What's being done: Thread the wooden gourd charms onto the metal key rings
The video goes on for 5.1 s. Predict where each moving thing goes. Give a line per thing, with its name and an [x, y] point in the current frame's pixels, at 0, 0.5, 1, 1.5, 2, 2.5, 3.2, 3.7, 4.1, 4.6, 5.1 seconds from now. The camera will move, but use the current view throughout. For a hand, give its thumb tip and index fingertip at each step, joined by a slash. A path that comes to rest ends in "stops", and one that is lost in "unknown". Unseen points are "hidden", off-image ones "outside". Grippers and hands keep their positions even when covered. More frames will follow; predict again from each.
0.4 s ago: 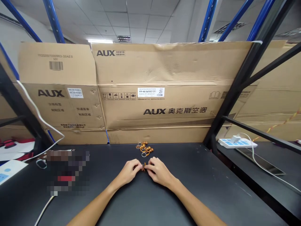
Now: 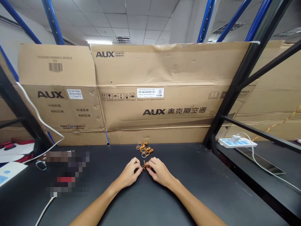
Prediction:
wooden gourd charm: [145, 165] [145, 165] [145, 166] [145, 167] [145, 164] [145, 162] [146, 158] [146, 158] [147, 168] [145, 169] hidden
metal key ring: [142, 166] hidden hidden hidden [142, 163] [141, 159] [141, 158] [141, 158] [143, 168] stops
left hand: [143, 167]/[142, 173] [143, 167]/[143, 172] [143, 168]/[142, 174] [143, 169]/[142, 175] [142, 167]/[143, 171] [142, 169]/[142, 165] [139, 166]/[138, 158] [142, 171]/[143, 160] [146, 173]/[145, 172] [145, 172]/[143, 174] [144, 171]/[142, 174]
right hand: [148, 168]/[145, 168] [148, 167]/[146, 167] [148, 167]/[146, 168] [148, 167]/[146, 168] [149, 166]/[147, 165] [147, 169]/[148, 167] [151, 164]/[153, 155] [151, 164]/[152, 155] [146, 170]/[144, 167] [147, 169]/[145, 171] [146, 169]/[145, 171]

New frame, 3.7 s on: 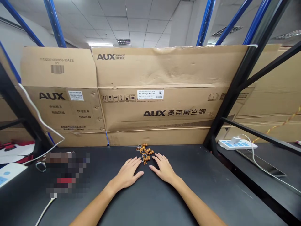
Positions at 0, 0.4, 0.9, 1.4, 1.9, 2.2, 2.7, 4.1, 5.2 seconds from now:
wooden gourd charm: [146, 159] [147, 170] [145, 170] hidden hidden hidden hidden hidden [161, 160]
wooden gourd charm: [150, 152] [150, 152] [150, 152] [150, 152] [150, 152] [150, 152] [150, 152] [146, 164] [147, 160]
metal key ring: [142, 159] [143, 170] [144, 170] [143, 169] [143, 169] [144, 170] hidden [129, 159] [129, 159]
metal key ring: [144, 155] [144, 155] [144, 155] [144, 155] [144, 155] [144, 155] [144, 155] [145, 170] [146, 168]
left hand: [142, 173]/[143, 161] [146, 175]/[145, 174] [145, 173]/[143, 176] [144, 172]/[142, 176] [144, 172]/[144, 175] [144, 173]/[144, 176] [139, 167]/[140, 171] [145, 172]/[145, 173] [146, 173]/[145, 177]
right hand: [151, 166]/[152, 157] [146, 172]/[144, 169] [147, 171]/[145, 173] [146, 170]/[145, 173] [146, 169]/[145, 172] [147, 168]/[146, 171] [154, 162]/[152, 165] [148, 168]/[146, 168] [150, 166]/[147, 169]

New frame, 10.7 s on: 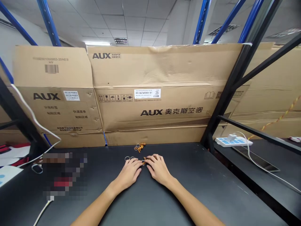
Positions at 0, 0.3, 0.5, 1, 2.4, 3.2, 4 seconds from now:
wooden gourd charm: [144, 161] [145, 168] [145, 168] [145, 167] [145, 164] [148, 164] [148, 167]
left hand: [141, 169]/[145, 165] [141, 169]/[144, 169] [142, 170]/[145, 169] [144, 173]/[143, 175] [143, 171]/[141, 176] [137, 164]/[134, 161] [139, 158]/[141, 152]
right hand: [149, 165]/[145, 162] [148, 165]/[147, 167] [148, 165]/[147, 168] [149, 164]/[147, 166] [150, 162]/[148, 164] [152, 163]/[149, 161] [150, 166]/[147, 168]

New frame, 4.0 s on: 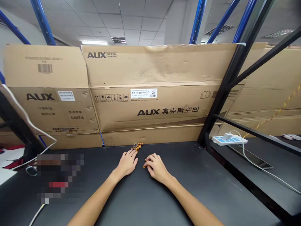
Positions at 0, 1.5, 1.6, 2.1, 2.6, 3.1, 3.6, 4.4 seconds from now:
wooden gourd charm: [138, 149] [139, 150] [139, 152] [139, 159] [138, 163] [140, 170] stops
metal key ring: [133, 149] [136, 155] [136, 157] [136, 163] [139, 170] [140, 172] hidden hidden
left hand: [136, 158]/[138, 152] [138, 164]/[140, 160] [138, 167]/[140, 162] [137, 170]/[140, 167] [137, 170]/[140, 173] [138, 172]/[140, 174] stops
right hand: [148, 166]/[145, 168] [150, 169]/[144, 170] [150, 169]/[144, 170] [149, 166]/[144, 165] [145, 169]/[139, 165] [144, 167]/[142, 169] stops

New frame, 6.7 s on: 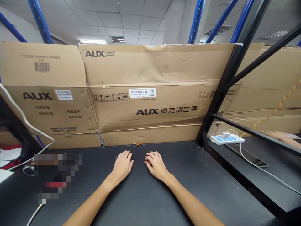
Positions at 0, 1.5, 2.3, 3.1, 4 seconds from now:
wooden gourd charm: [139, 144] [139, 169] [139, 168] [139, 169] [146, 162]
metal key ring: [135, 145] [137, 169] [137, 168] [137, 169] [131, 162]
left hand: [132, 159]/[132, 154] [137, 170]/[138, 173] [137, 170]/[139, 173] [138, 172]/[139, 174] [129, 163]/[131, 157]
right hand: [148, 162]/[145, 161] [142, 168]/[141, 169] [142, 169]/[140, 170] [142, 169]/[140, 170] [145, 165]/[144, 157]

